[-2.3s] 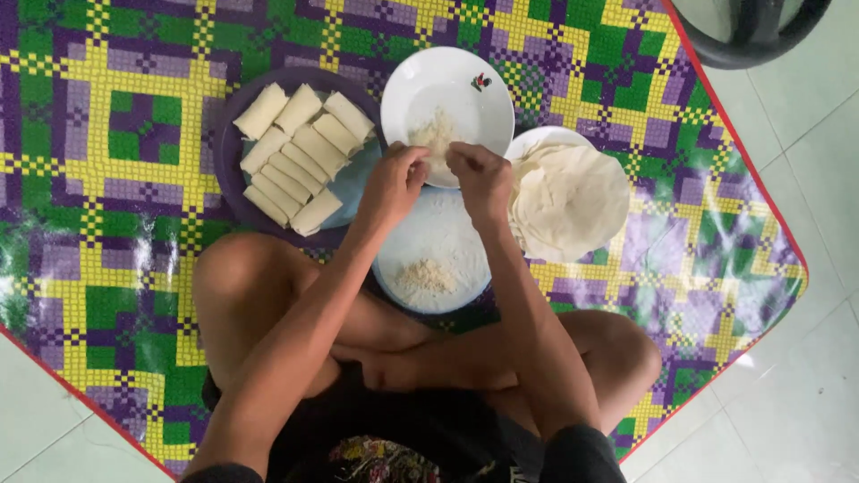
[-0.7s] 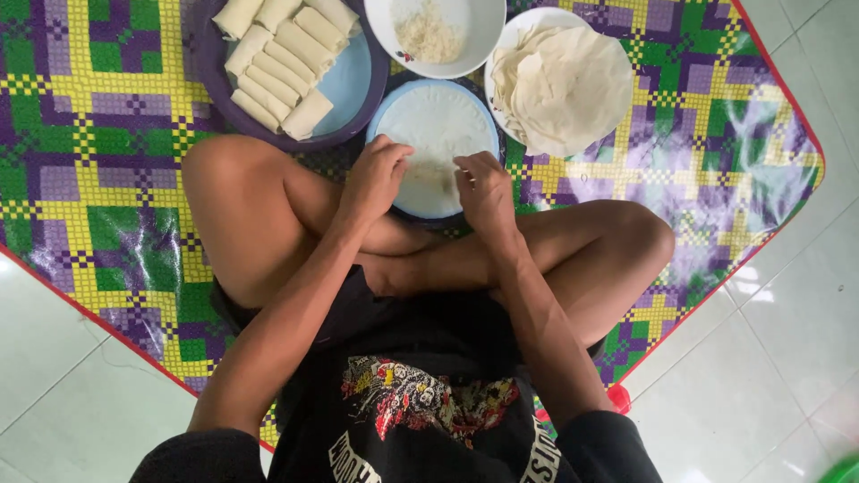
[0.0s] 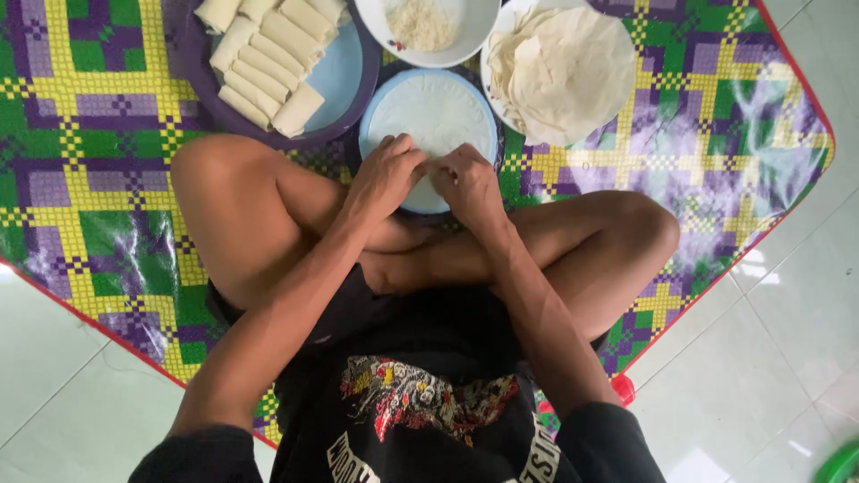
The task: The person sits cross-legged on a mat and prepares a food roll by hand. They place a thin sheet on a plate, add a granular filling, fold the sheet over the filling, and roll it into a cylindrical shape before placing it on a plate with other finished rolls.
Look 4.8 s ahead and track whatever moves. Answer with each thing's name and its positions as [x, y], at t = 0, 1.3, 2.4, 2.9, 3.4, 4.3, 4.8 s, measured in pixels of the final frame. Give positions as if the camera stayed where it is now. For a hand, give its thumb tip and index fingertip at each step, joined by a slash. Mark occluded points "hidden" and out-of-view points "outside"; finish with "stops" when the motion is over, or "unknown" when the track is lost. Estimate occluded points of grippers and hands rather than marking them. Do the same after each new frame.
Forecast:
left hand: [429, 168]/[413, 171] [380, 147]/[375, 137] [419, 154]/[419, 118] [416, 147]/[418, 137] [409, 180]/[406, 177] [413, 188]/[404, 190] [417, 175]/[408, 176]
right hand: [443, 172]/[433, 169] [471, 161]/[488, 147] [456, 159]/[449, 152] [449, 166]/[450, 156] [435, 188]/[446, 181] [436, 213]/[435, 190] [443, 182]/[436, 182]

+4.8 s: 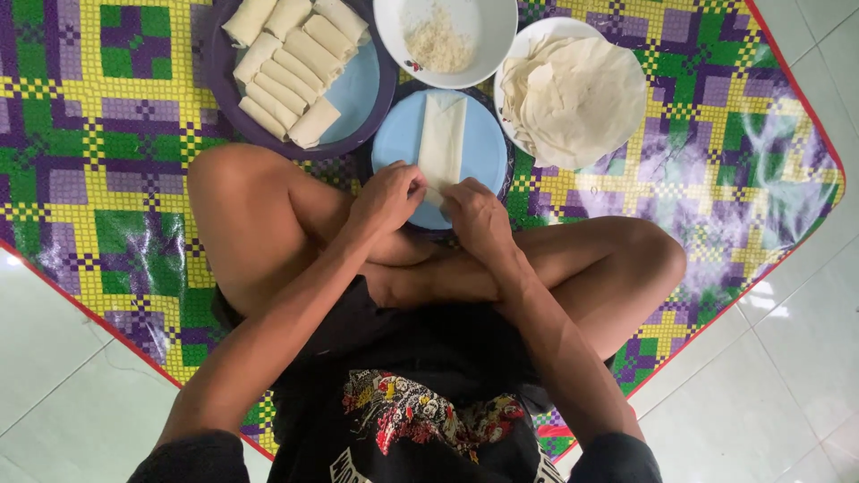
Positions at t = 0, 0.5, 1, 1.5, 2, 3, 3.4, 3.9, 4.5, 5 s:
left hand: [426, 191]/[417, 191] [419, 188]/[420, 184] [414, 186]/[419, 180] [421, 188]/[412, 188] [423, 178]/[421, 170] [424, 183]/[419, 158] [422, 172]/[415, 159] [420, 186]/[416, 171] [422, 165]/[417, 153] [424, 180]/[418, 166]
right hand: [452, 199]/[445, 198] [451, 197]/[449, 202] [448, 194]/[445, 191] [449, 191]/[442, 190] [450, 182]/[446, 177] [452, 178]/[457, 162] [452, 174]/[455, 173] [452, 182]/[452, 171] [448, 181]/[458, 164] [458, 184]/[451, 163]

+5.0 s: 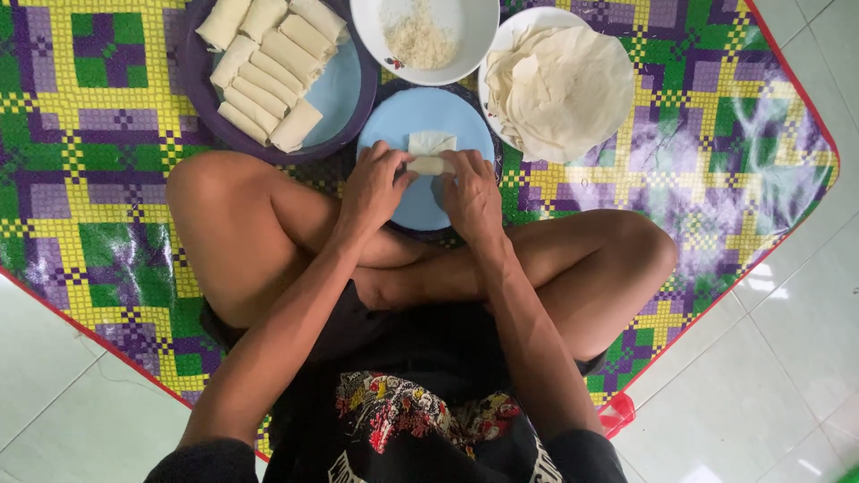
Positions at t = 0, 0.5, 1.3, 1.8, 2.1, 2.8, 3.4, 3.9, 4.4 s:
left hand: [415, 175]/[408, 162] [417, 165]/[409, 159] [418, 175]/[409, 161] [422, 179]/[416, 147] [423, 176]/[422, 154] [428, 180]/[423, 147] [425, 180]/[427, 157] [423, 173]/[421, 155] [419, 175]/[416, 156]
right hand: [448, 178]/[440, 157] [439, 178]/[444, 164] [446, 175]/[446, 170] [441, 179]/[443, 168] [438, 176]/[443, 156] [446, 159]/[449, 146] [435, 170]/[442, 153] stops

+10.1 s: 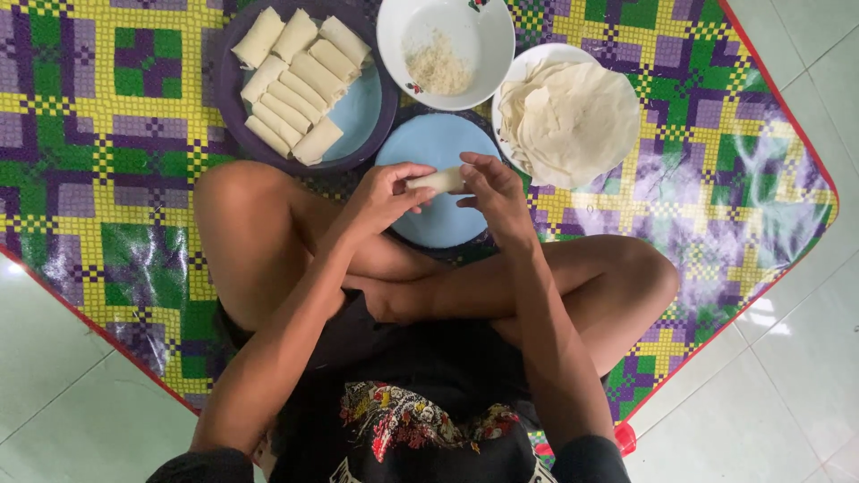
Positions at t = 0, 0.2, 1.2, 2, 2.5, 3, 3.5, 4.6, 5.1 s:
left hand: [432, 195]/[432, 174] [431, 195]/[432, 174] [440, 177]/[430, 159] [427, 173]/[422, 171] [428, 178]/[426, 173] [440, 184]/[435, 163] [432, 187]/[428, 161] [447, 206]/[447, 153] [431, 190]/[425, 184]
right hand: [463, 169]/[463, 158] [456, 176]/[458, 163] [452, 170]/[449, 159] [441, 183]/[445, 167] [433, 181]/[440, 166] [434, 202]/[449, 176] [451, 197]/[457, 173] [442, 191]/[446, 183] [440, 190]/[444, 166]

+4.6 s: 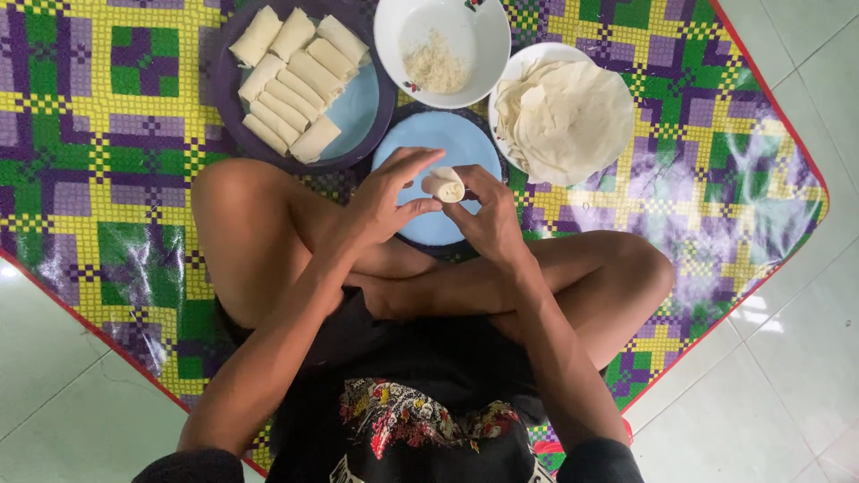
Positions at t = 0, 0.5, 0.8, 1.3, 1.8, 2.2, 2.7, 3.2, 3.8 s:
thin pale spring roll wrapper: [446, 185] [425, 186] [425, 182] [410, 177] [392, 148] [363, 120] [358, 112] [350, 114] [345, 110]
left hand: [443, 206]/[444, 153] [427, 190]/[420, 184] [422, 192]/[415, 179] [399, 184]/[401, 169] [377, 159]/[374, 149] [333, 141]/[327, 125] [320, 134]/[314, 113] [332, 147]/[323, 121] [336, 143]/[324, 116]
right hand: [438, 191]/[442, 183] [436, 190]/[440, 167] [438, 173]/[440, 169] [426, 165]/[430, 160] [398, 148]/[413, 132] [373, 121]/[393, 104] [368, 112]/[385, 98] [361, 112]/[375, 95] [385, 133]/[396, 103]

